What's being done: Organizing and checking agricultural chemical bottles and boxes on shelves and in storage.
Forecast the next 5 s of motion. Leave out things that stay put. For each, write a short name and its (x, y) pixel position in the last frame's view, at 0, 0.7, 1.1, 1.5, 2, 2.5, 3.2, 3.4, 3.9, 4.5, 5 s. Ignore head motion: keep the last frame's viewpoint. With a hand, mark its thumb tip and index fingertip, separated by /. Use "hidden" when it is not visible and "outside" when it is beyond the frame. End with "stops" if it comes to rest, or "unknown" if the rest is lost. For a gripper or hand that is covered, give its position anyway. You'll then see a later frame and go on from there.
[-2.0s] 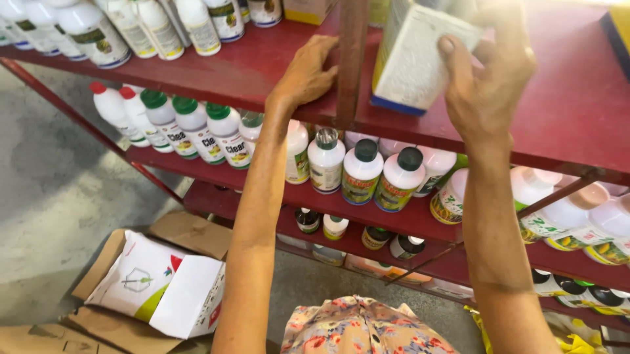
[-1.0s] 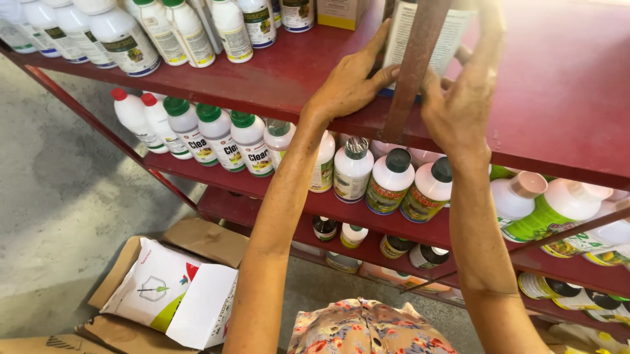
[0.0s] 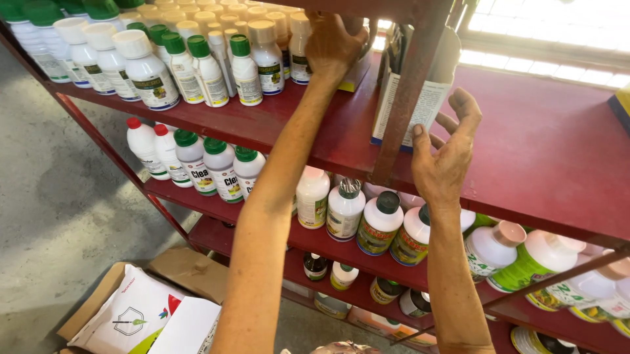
small white box with blue base: (413, 93) (386, 117) (384, 123) (354, 114) (314, 94) (308, 93) (300, 92) (300, 92) (310, 97) (318, 93) (326, 87)
open white and yellow box of purple-green sachets: (354, 57) (259, 97) (242, 101) (220, 117) (213, 125) (293, 128) (346, 104) (352, 100) (373, 115) (376, 111) (382, 94)
left hand: (366, 24)/outside (292, 119)/(198, 85) (272, 124)/(190, 109) (257, 138)/(179, 130) (255, 161)/(164, 153) (318, 174)/(236, 141) (351, 134)/(311, 108) (352, 137)/(319, 107) (332, 112)/(262, 76) (340, 114)/(284, 71) (351, 123)/(290, 82)
right hand: (417, 129)/(458, 92) (412, 134)/(468, 79) (414, 125)/(433, 80) (384, 99)/(398, 83) (352, 80)/(353, 57) (403, 111)/(401, 91) (388, 148)/(391, 126) (381, 145)/(389, 118) (387, 136)/(393, 129) (393, 132)/(402, 123) (402, 131)/(413, 118)

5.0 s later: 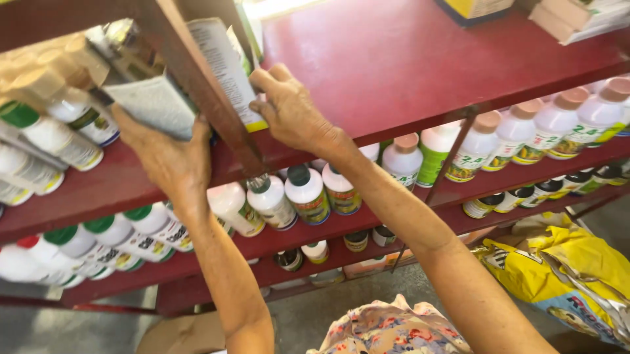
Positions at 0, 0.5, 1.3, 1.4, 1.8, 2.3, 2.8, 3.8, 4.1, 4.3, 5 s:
small white box with blue base: (148, 96) (156, 99) hidden hidden hidden (157, 118) stops
yellow and blue box of folded packets: (474, 10) (474, 10) (474, 10) (474, 10) (474, 10) outside outside (437, 46) (424, 51) (426, 54) (431, 46)
left hand: (207, 117)/(113, 107) (169, 116)/(102, 111) (508, 122)/(493, 102) (521, 118)/(508, 98) (455, 67)/(455, 46) (461, 66)/(454, 60) (461, 60)/(453, 55) (391, 84)/(376, 51) (406, 86)/(372, 52) (415, 88)/(373, 50) (401, 86)/(358, 45)
right hand: (256, 102)/(258, 85) (286, 86)/(284, 59) (459, 141)/(468, 101) (462, 140)/(477, 98) (477, 98)/(471, 71) outside outside (529, 40)/(553, 0) (457, 73)/(458, 62) (452, 92)/(443, 94) (468, 46)/(466, 38)

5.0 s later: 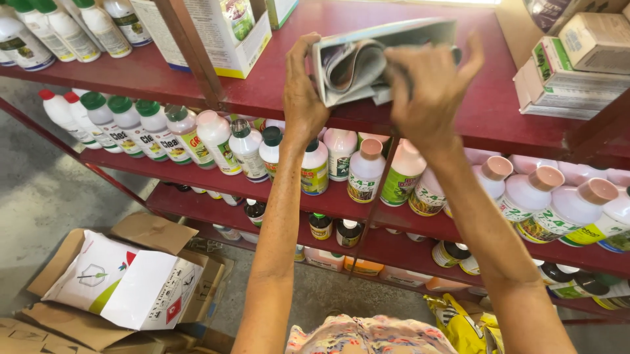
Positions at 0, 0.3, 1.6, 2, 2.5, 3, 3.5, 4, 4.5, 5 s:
yellow and blue box of folded packets: (379, 61) (352, 44) (361, 63) (445, 84) (516, 96) (541, 75) (567, 52) stops
left hand: (353, 89)/(314, 37) (350, 73)/(299, 35) (347, 75)/(300, 32) (390, 76)/(392, 57) (492, 102)/(486, 76) (488, 126)/(484, 101) (526, 199)/(543, 159) outside outside outside
right hand: (395, 69)/(392, 60) (417, 7)/outside (419, 87)/(412, 71) (492, 114)/(518, 86) (503, 118)/(575, 93) (491, 145)/(506, 144) (520, 205)/(564, 181) outside outside outside

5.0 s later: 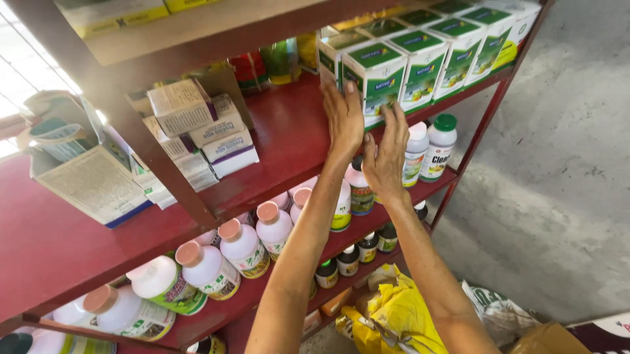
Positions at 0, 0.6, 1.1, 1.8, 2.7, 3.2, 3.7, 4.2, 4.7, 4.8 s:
left hand: (350, 85)/(328, 79) (312, 182)/(308, 160) (246, 268)/(236, 237) (240, 301)/(193, 282) outside outside outside unknown
right hand: (370, 135)/(387, 107) (341, 190)/(336, 175) (265, 253)/(255, 244) (240, 316)/(223, 282) outside outside outside unknown

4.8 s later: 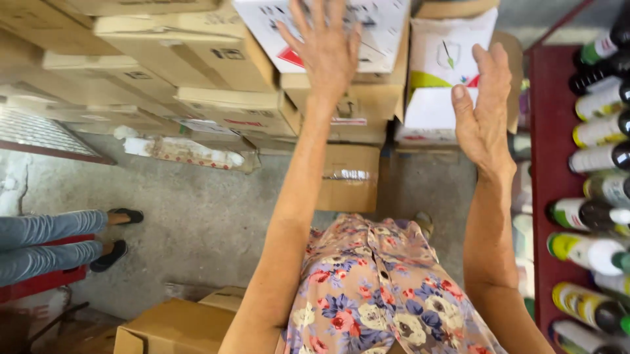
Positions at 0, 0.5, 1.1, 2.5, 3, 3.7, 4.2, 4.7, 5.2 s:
white carton with hazard labels: (330, 31) outside outside hidden outside hidden hidden hidden hidden
brown carton with green printed tape: (349, 96) (349, 96) (349, 96) (349, 96) (349, 96) (349, 96) (368, 26) (369, 33) (383, 34)
left hand: (357, 24)/outside (370, 55)/(363, 21) (297, 42)/(263, 31) outside outside (357, 86)/(350, 51) (348, 86)/(341, 64) (356, 85)/(348, 32) (357, 59)/(349, 36)
right hand: (453, 87)/(478, 49) outside outside unknown

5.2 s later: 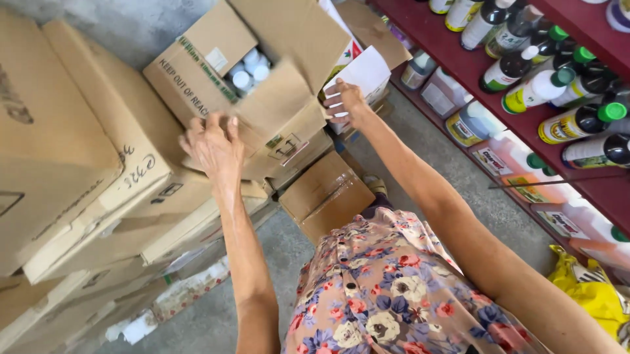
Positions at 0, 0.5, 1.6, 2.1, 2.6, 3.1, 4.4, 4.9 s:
brown carton with green printed tape: (246, 88) (264, 107) (246, 106) (250, 96) (253, 97) (238, 84) stops
white bottle with white cap: hidden (279, 100) (263, 100) (260, 97) (239, 70) (346, 161) (587, 204) (603, 211)
left hand: (240, 123)/(218, 110) (308, 183)/(274, 137) (306, 151)/(269, 125) (302, 149)/(266, 119) (290, 126)/(272, 113) (330, 146)/(346, 142) (503, 171)/(519, 169) (526, 179)/(545, 183)
right hand: (338, 78)/(326, 93) (331, 129)/(327, 112) (270, 109)/(267, 83) (260, 104)/(257, 76) (251, 61)/(254, 19) (342, 170)/(358, 141) (601, 232)/outside (616, 229)/outside

